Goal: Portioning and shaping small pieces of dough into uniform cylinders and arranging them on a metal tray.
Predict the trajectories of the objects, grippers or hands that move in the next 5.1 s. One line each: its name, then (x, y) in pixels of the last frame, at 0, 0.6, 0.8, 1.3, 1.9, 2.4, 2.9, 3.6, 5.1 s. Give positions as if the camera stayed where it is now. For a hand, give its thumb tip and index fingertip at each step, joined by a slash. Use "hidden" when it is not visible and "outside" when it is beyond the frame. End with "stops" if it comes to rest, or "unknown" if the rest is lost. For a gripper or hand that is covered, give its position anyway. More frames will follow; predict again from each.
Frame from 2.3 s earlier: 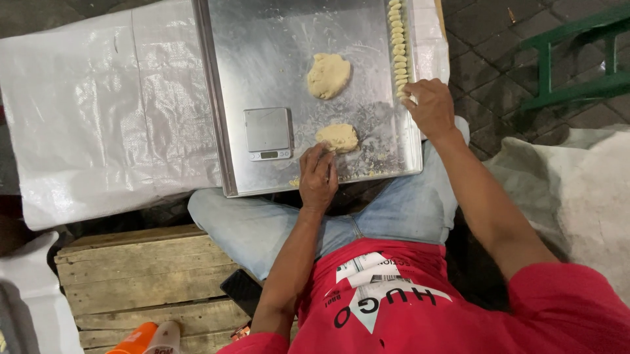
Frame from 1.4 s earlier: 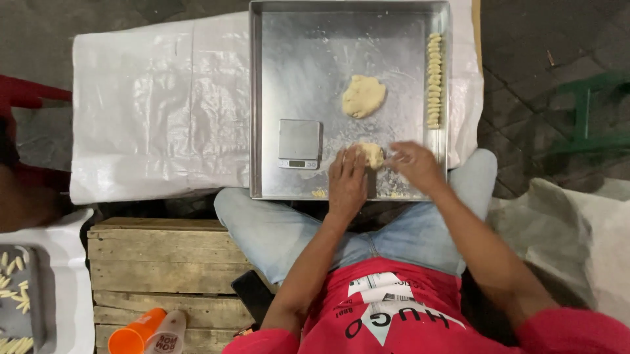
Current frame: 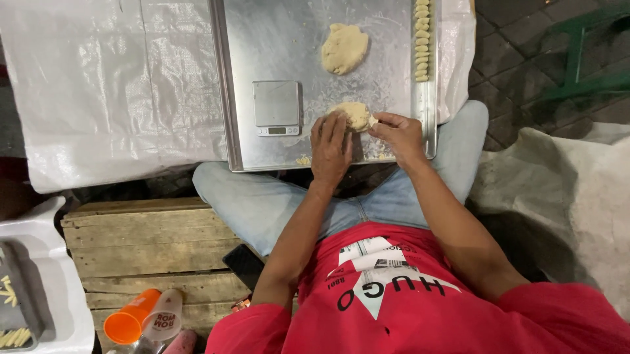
small pale dough piece: (373, 121) (358, 126) (360, 127) (362, 133) (376, 121) (370, 123) (344, 124) hidden (355, 135)
left hand: (348, 133)/(343, 113) (351, 127)/(349, 126) (353, 131)/(355, 127) (357, 131)/(358, 130) (351, 127)/(353, 123) (366, 127)/(364, 114) (344, 126)/(338, 120) (290, 109)/(286, 106) (353, 139)/(353, 134)
right hand: (373, 127)/(375, 117) (361, 130)/(365, 120) (363, 132)/(367, 123) (364, 135)/(369, 128) (381, 122)/(385, 118) (373, 120)/(378, 120) (361, 130)/(358, 127) (360, 133)/(360, 127) (356, 138)/(354, 124)

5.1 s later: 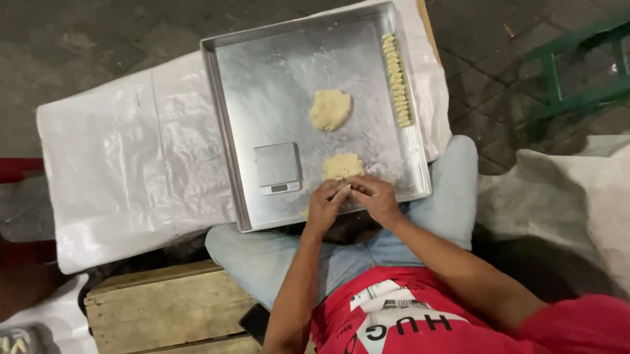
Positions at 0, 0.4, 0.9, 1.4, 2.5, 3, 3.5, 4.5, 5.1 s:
left hand: (348, 189)/(348, 185) (347, 182)/(345, 179) (350, 186)/(343, 174) (350, 186)/(349, 184) (351, 187)/(342, 179) (353, 185)/(354, 183) (350, 185)/(354, 184) (330, 187)/(339, 186) (325, 183)/(328, 183)
right hand: (351, 188)/(348, 176) (352, 186)/(349, 178) (356, 191)/(354, 175) (350, 192)/(350, 181) (354, 192)/(349, 179) (352, 193)/(347, 180) (350, 195)/(347, 183) (365, 168)/(362, 163) (378, 151)/(373, 148)

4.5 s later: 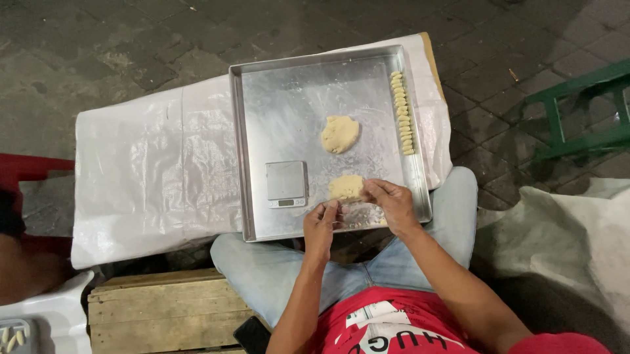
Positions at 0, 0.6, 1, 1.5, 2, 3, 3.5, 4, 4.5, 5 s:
small pale dough piece: hidden hidden hidden (408, 155) (427, 145) (408, 152) (406, 153) (407, 158) stops
left hand: (333, 202)/(343, 202) (329, 198)/(332, 199) (337, 201)/(338, 199) (337, 201)/(337, 201) (337, 203)/(336, 199) (335, 202)/(335, 198) (334, 202)/(335, 198) (335, 203)/(335, 198) (345, 204)/(342, 189) (341, 203)/(347, 187)
right hand: (368, 187)/(365, 182) (381, 172)/(377, 169) (402, 158)/(396, 152) (413, 152)/(403, 147) (427, 145)/(423, 141) (406, 153)/(409, 144) (401, 153)/(406, 155) (408, 159)/(411, 162) (361, 201)/(365, 180) (359, 197)/(360, 186)

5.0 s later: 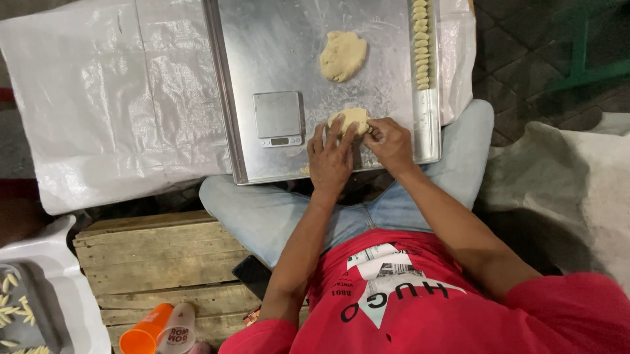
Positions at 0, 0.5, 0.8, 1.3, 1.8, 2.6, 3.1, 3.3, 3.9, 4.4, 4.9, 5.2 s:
small pale dough piece: hidden (380, 121) (374, 124) (369, 128) (369, 144) (316, 128) (282, 118) (282, 118) (282, 118) (309, 123) (349, 142) (352, 145)
left hand: (346, 141)/(355, 123) (348, 141)/(356, 123) (344, 143)/(355, 123) (345, 144)/(355, 122) (365, 149)/(366, 138) (290, 114)/(285, 113) (320, 143)/(316, 134) (348, 152)/(346, 142) (328, 142)/(325, 139) (309, 128)/(304, 120) (350, 146)/(345, 137) (347, 146)/(348, 141)
right hand: (366, 135)/(369, 122) (380, 123)/(382, 115) (373, 132)/(374, 116) (360, 135)/(369, 125) (368, 142)/(374, 136) (380, 131)/(375, 131) (371, 140)/(374, 136) (366, 140)/(371, 140) (355, 143)/(352, 140) (354, 144)/(353, 137) stops

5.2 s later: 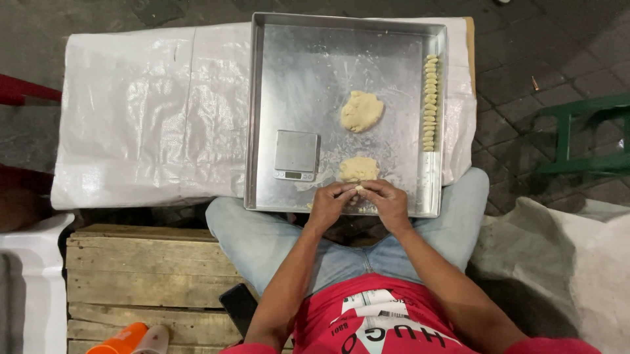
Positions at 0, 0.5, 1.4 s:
left hand: (355, 188)/(356, 184) (359, 191)/(357, 185) (367, 205)/(362, 191)
right hand: (362, 190)/(365, 180) (359, 194)/(359, 182) (364, 190)/(358, 192)

